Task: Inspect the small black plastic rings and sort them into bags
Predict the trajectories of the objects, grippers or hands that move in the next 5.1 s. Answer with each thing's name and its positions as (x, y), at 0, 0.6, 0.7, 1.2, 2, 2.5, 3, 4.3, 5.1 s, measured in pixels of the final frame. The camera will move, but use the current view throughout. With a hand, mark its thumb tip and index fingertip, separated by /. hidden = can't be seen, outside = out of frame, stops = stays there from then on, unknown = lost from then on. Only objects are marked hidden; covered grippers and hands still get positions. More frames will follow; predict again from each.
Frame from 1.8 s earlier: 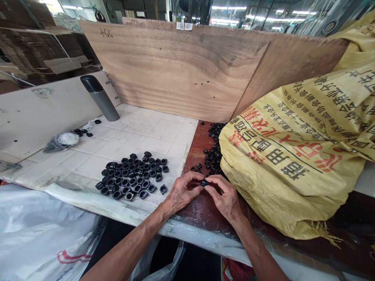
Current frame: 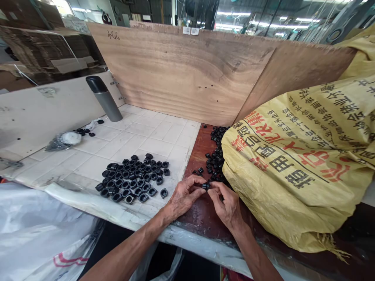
small black plastic ring: (206, 187) (206, 187) (207, 186) (208, 188) (201, 198) (197, 204) hidden (184, 197) (193, 205)
small black plastic ring: hidden hidden hidden hidden hidden (228, 199) (228, 198) (202, 200) (195, 207)
left hand: (205, 189)/(206, 184) (206, 190)/(207, 185) (206, 190)/(207, 185) (207, 192)/(207, 187) (195, 212)/(209, 205) (194, 208)/(197, 202) (195, 216)/(192, 216) (187, 204)/(186, 195) (195, 210)/(193, 202)
right hand: (211, 189)/(210, 194) (210, 191)/(209, 188) (211, 191)/(209, 188) (212, 190)/(211, 191) (206, 199)/(207, 205) (200, 207)/(200, 205) (228, 200)/(226, 197) (206, 201)/(204, 195) (199, 206)/(196, 205)

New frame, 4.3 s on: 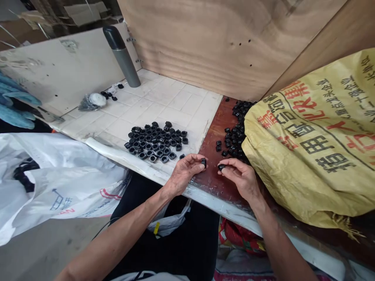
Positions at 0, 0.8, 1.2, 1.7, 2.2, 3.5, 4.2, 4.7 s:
small black plastic ring: (203, 162) (210, 170) (212, 173) (209, 169) (209, 168) hidden hidden hidden
small black plastic ring: (221, 167) (215, 171) (216, 175) (213, 169) (213, 168) hidden hidden hidden
handful of black plastic rings: (151, 150) (151, 150) (151, 150) (151, 150) (151, 150) (151, 150) (150, 147) (166, 147)
left hand: (206, 168)/(204, 161) (213, 175)/(210, 168) (214, 176)/(213, 170) (211, 172)/(209, 166) (212, 172)/(210, 167) (171, 213)/(173, 207) (144, 161)/(136, 138) (165, 154)/(169, 140)
right hand: (223, 169)/(221, 164) (216, 172)/(214, 171) (216, 170)/(215, 178) (214, 175)/(217, 179) (215, 174)/(214, 172) (185, 215)/(181, 208) (168, 171)/(172, 153) (172, 154)/(169, 144)

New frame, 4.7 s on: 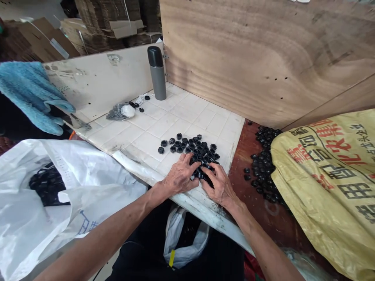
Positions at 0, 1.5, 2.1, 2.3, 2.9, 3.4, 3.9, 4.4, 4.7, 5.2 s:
handful of black plastic rings: (198, 170) (201, 243) hidden hidden hidden hidden hidden hidden hidden hidden
handful of black plastic rings: (186, 146) (186, 146) (196, 150) (196, 158) (203, 159) (200, 213) (187, 232) hidden hidden hidden
handful of black plastic rings: hidden hidden hidden (206, 144) (206, 144) (206, 144) (206, 144) (206, 144) (209, 151) (206, 157)
left hand: (196, 177)/(201, 163) (197, 235)/(196, 246) (189, 171)/(187, 140) (205, 169)/(203, 150) (206, 160)/(211, 158) (210, 226)/(211, 219) (202, 232)/(200, 236) (203, 148)/(193, 132) (213, 148)/(214, 149) (207, 151)/(210, 155)
right hand: (205, 179)/(202, 168) (206, 242)/(201, 240) (204, 174)/(222, 157) (202, 171)/(209, 154) (212, 166)/(207, 161) (216, 242)/(208, 226) (204, 253)/(198, 237) (211, 172)/(231, 157) (206, 160)/(212, 145) (207, 168)/(206, 153)

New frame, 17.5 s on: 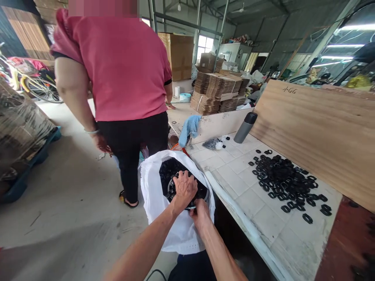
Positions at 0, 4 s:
heap of black plastic rings: (189, 191) (284, 179)

